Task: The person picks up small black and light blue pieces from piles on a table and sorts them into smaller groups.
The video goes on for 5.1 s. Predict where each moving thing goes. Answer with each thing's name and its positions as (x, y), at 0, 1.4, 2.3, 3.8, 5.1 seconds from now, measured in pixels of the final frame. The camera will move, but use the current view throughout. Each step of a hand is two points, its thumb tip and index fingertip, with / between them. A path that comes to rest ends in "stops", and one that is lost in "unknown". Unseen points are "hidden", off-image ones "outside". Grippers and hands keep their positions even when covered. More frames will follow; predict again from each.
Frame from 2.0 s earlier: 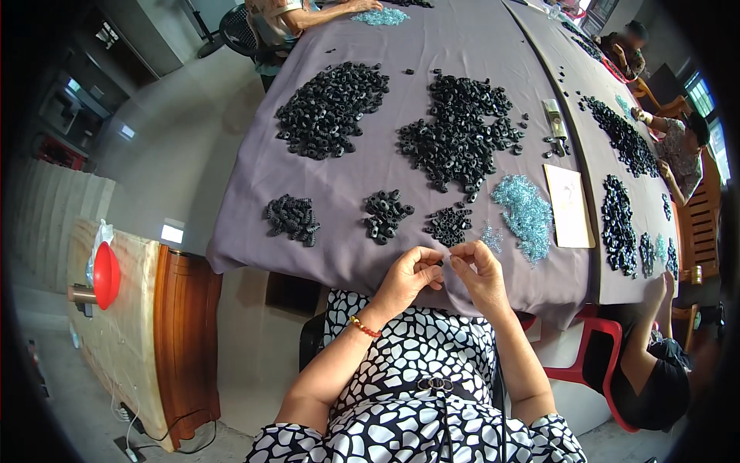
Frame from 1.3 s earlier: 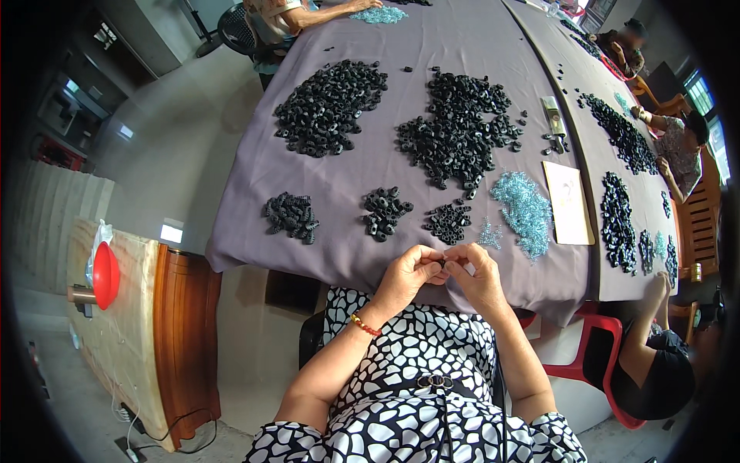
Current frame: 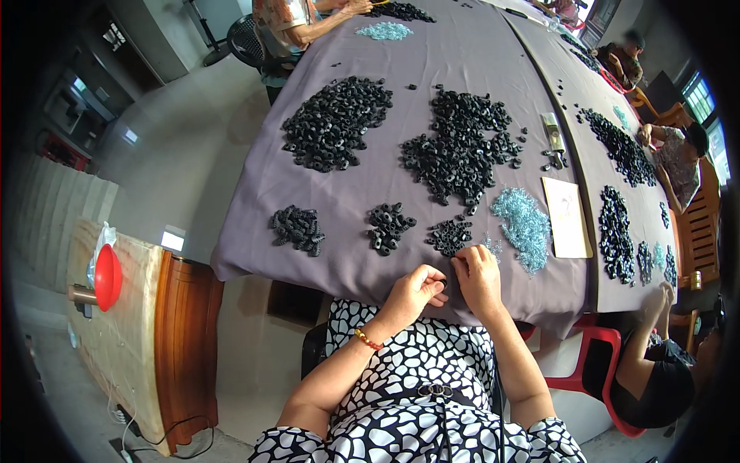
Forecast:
tiny black plastic ring: hidden hidden (465, 266) (452, 279) hidden
right hand: (457, 258)/(462, 255) (458, 264)/(462, 255) (462, 265)/(466, 255) (455, 273)/(457, 272) (454, 280)/(457, 280)

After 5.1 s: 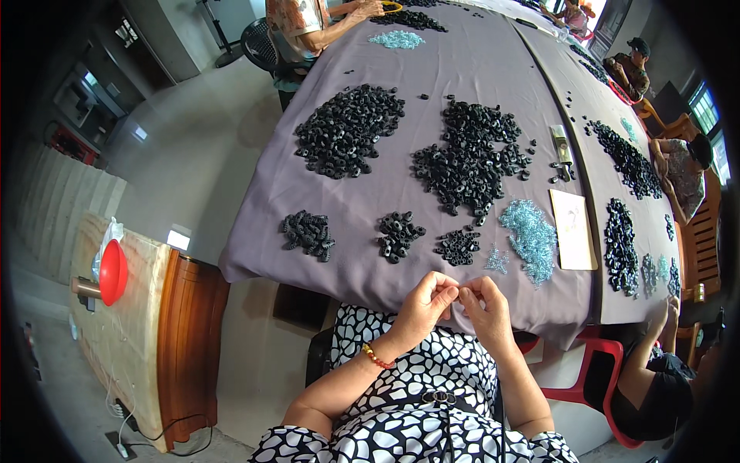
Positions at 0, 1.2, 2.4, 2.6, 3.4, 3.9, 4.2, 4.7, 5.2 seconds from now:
right hand: (461, 290)/(463, 289) (463, 287)/(468, 297) (466, 284)/(464, 299) (464, 285)/(465, 304) (461, 294)/(463, 298) (457, 295)/(460, 302) (459, 292)/(457, 299) (453, 302)/(463, 295) (454, 300)/(466, 290)

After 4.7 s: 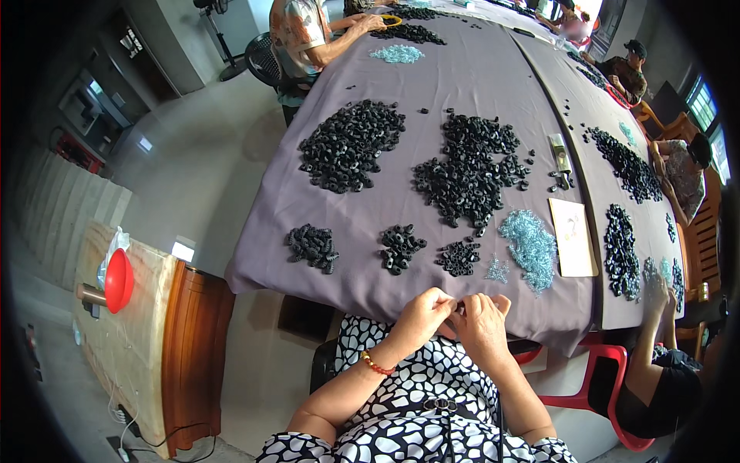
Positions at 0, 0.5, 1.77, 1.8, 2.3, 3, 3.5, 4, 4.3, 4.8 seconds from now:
left hand: (453, 297)/(453, 301) (457, 298)/(457, 301) (457, 298)/(454, 303) (457, 298)/(455, 303) (458, 299)/(456, 301) (461, 298)/(459, 300) (462, 299)/(460, 291) (458, 294)/(466, 282) (462, 296)/(469, 286) (457, 294)/(461, 293)

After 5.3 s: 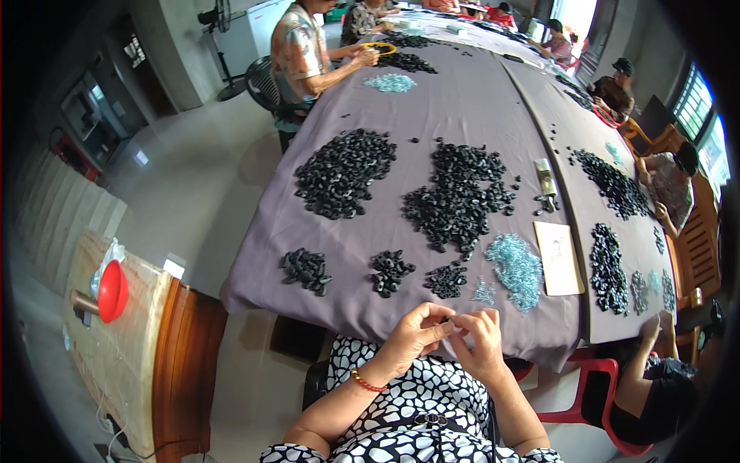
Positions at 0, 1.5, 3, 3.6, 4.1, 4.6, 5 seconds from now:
small black plastic piece: (447, 321) (450, 321) (430, 312) (435, 312) (432, 315) hidden hidden
left hand: (450, 320)/(451, 312) (446, 316)/(451, 323) (418, 299)/(441, 310) (426, 309)/(443, 300) (421, 307)/(441, 308) (424, 306)/(429, 310) (432, 302)/(439, 308)
right hand: (451, 331)/(454, 314) (447, 333)/(453, 309) (449, 314)/(448, 313) stops

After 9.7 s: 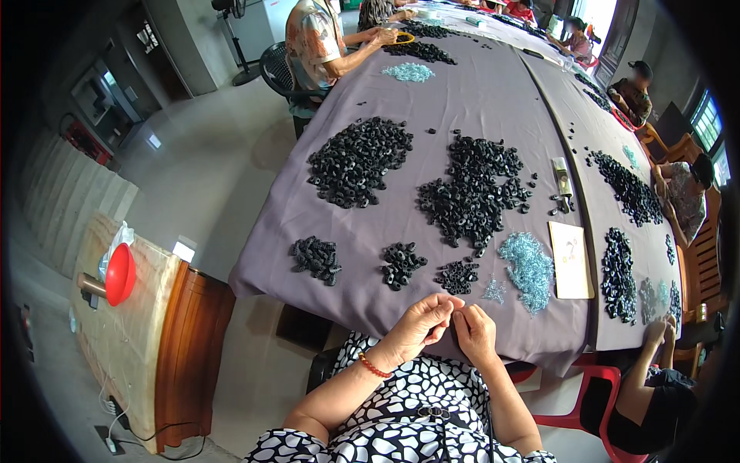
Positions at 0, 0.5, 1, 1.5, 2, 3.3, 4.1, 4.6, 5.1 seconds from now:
left hand: (446, 299)/(461, 304) (444, 297)/(458, 308) (449, 306)/(462, 307) (440, 299)/(445, 310) (343, 248)/(329, 241) (333, 243)/(323, 228) (331, 245)/(321, 227) (415, 266)/(412, 245) (425, 268)/(426, 251)

